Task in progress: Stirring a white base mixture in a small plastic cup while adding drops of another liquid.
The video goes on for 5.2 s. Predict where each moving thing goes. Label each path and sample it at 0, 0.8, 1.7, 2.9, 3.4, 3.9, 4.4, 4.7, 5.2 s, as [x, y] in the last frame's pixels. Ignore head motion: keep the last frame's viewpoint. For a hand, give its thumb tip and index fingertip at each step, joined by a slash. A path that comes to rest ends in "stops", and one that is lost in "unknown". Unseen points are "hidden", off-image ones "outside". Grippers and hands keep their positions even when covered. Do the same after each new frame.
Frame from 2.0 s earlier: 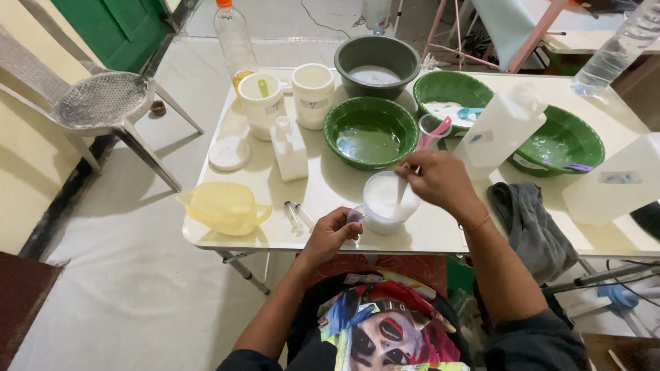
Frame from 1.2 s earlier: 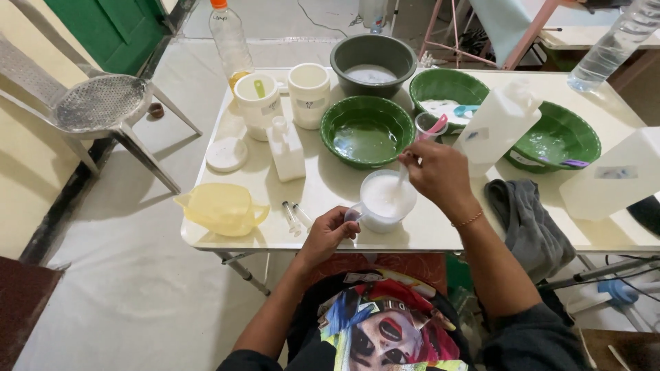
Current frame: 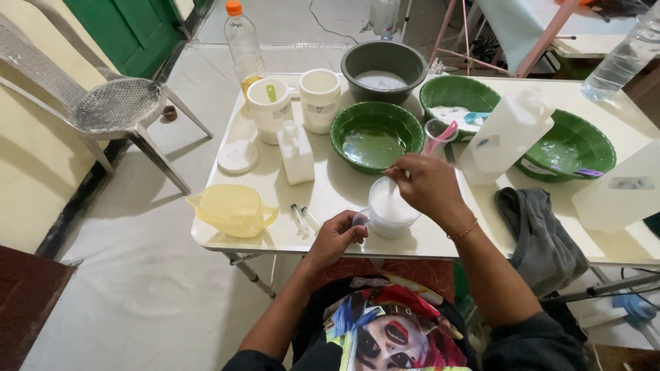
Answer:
white plastic spoon: [392, 189] [393, 188] [399, 195] [396, 185] [411, 193] [392, 192] [409, 186] [408, 185] [399, 195]
right hand: [391, 172]/[389, 174] [398, 172]/[398, 170] [396, 178]/[398, 176] [400, 166]/[401, 162] [408, 175]/[410, 174] [392, 173]/[391, 171] [408, 169]/[410, 168] [408, 166]/[409, 165] [397, 178]/[399, 176]

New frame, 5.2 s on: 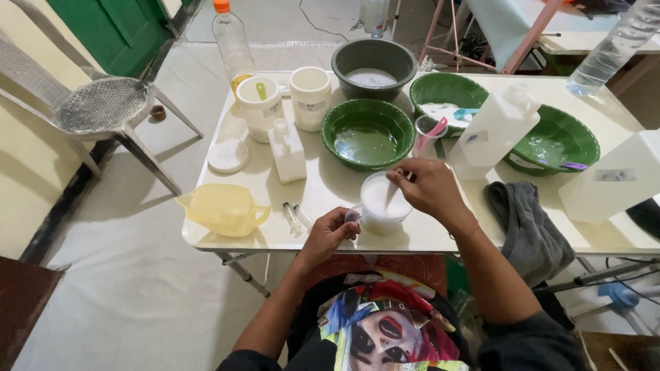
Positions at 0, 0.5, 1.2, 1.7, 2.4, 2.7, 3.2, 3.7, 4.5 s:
white plastic spoon: [391, 192] [385, 183] [387, 181] [401, 191] [404, 190] [405, 185] [404, 191] [415, 182] [416, 203]
right hand: [389, 175]/[390, 173] [390, 165]/[391, 163] [391, 161]/[395, 159] [398, 170]/[401, 170] [398, 168]/[402, 169] [407, 165]/[410, 165] [406, 166]/[408, 168] [419, 166]/[423, 167] [411, 208]/[415, 197]

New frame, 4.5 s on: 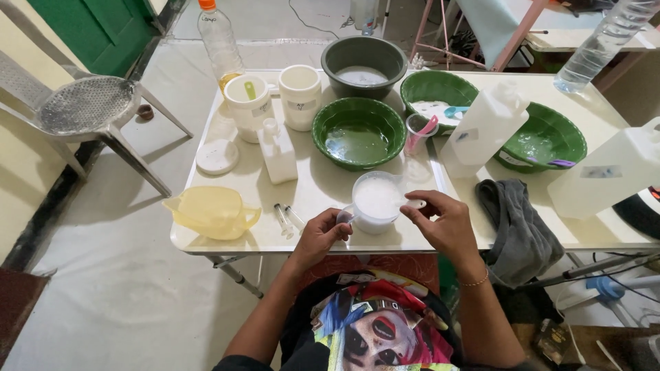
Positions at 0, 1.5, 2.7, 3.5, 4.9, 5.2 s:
white plastic spoon: [408, 203] [377, 191] [378, 182] [376, 184] [385, 177] [390, 184]
right hand: [403, 208]/[407, 197] [370, 179]/[379, 191] [369, 170]/[380, 184] [368, 171]/[374, 184] [378, 162]/[387, 171] [393, 164]/[391, 175]

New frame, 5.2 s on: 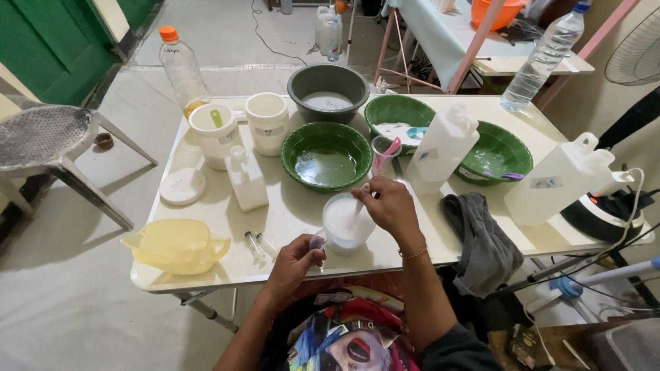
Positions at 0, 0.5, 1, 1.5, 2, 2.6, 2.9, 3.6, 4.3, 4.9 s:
white plastic spoon: [359, 206] [348, 202] [352, 216] [358, 203] [341, 209] [355, 209] [351, 223] [346, 213] [347, 207] [367, 198]
right hand: [361, 187]/[360, 197] [344, 188]/[343, 194] [344, 208]/[346, 213] [351, 189]/[357, 201] [336, 196]/[333, 202] [358, 195]/[355, 204] [345, 219]/[344, 222] [344, 200]/[340, 209] [340, 197]/[341, 202] [361, 185]/[368, 193]

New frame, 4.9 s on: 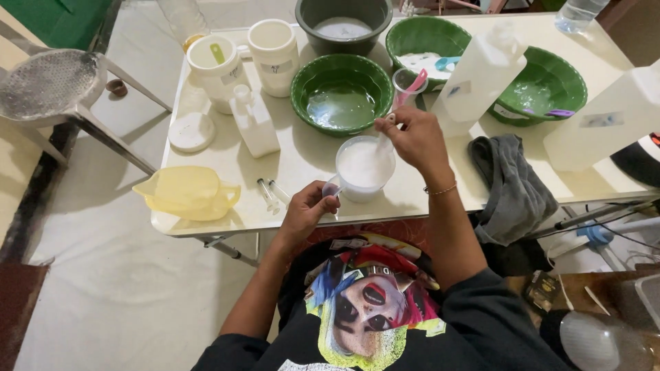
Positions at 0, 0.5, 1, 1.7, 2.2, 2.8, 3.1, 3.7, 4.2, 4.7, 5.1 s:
clear plastic measuring cup: [365, 168] [360, 169] [362, 167] [360, 168] [360, 166] [361, 168] [362, 169] [362, 169] [361, 169] [362, 168] [331, 164]
white plastic spoon: [383, 137] [359, 142] [373, 155] [366, 160] [374, 137] [372, 153] [379, 150] [379, 157] [371, 165] [396, 157] [355, 137]
dark gray cloth: [514, 188] [514, 188] [514, 188] [514, 188] [514, 188] [514, 188] [514, 188] [514, 188] [514, 188] [514, 188] [492, 166]
left hand: [335, 198]/[338, 193] [335, 197]/[338, 193] [335, 197]/[338, 194] [335, 197]/[337, 193] [332, 196]/[336, 192] [335, 197]/[336, 193] [336, 199]/[337, 195] [336, 199]/[338, 195] [335, 199]/[338, 195] [343, 170]/[347, 193] [299, 172]/[303, 195]
right hand: [375, 122]/[384, 132] [358, 126]/[355, 136] [366, 143]/[371, 150] [355, 148]/[357, 156] [369, 119]/[373, 126] [362, 138]/[367, 144] [372, 134]/[376, 142] [372, 143]/[373, 149] [364, 151]/[365, 153] [428, 174]/[439, 144] [483, 171]/[485, 162]

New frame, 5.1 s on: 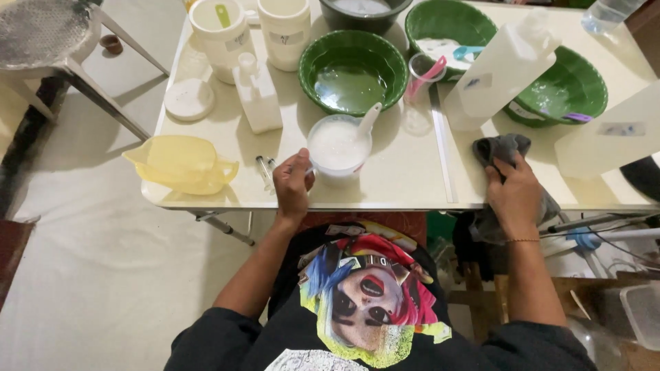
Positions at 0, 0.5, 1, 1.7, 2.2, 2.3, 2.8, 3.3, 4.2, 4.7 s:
clear plastic measuring cup: [339, 147] [317, 150] [298, 146] [303, 146] [310, 150] [313, 150] [362, 144] [380, 149] [394, 156] [387, 155]
white plastic spoon: [367, 121] [348, 120] [334, 110] [340, 111] [348, 116] [352, 116] [408, 109] [420, 115] [433, 125] [427, 125]
dark gray cloth: [501, 165] [421, 167] [394, 181] [416, 181] [433, 189] [438, 187] [421, 186] [380, 219] [395, 219] [383, 226]
left hand: [305, 153]/[306, 177] [277, 153]/[287, 183] [248, 150]/[265, 179] [254, 148]/[269, 180] [262, 152]/[275, 183] [264, 150]/[279, 183] [311, 140]/[323, 175] [333, 152]/[345, 187] [349, 156]/[359, 191] [342, 157]/[350, 190]
right hand: [491, 169]/[494, 160] [401, 162]/[404, 157] [335, 187]/[328, 176] [351, 177]/[347, 157] [391, 183]/[378, 168] [412, 176]/[408, 163] [448, 143]/[427, 137] [431, 159]/[386, 146] [451, 163]/[406, 145] [439, 169]/[397, 156]

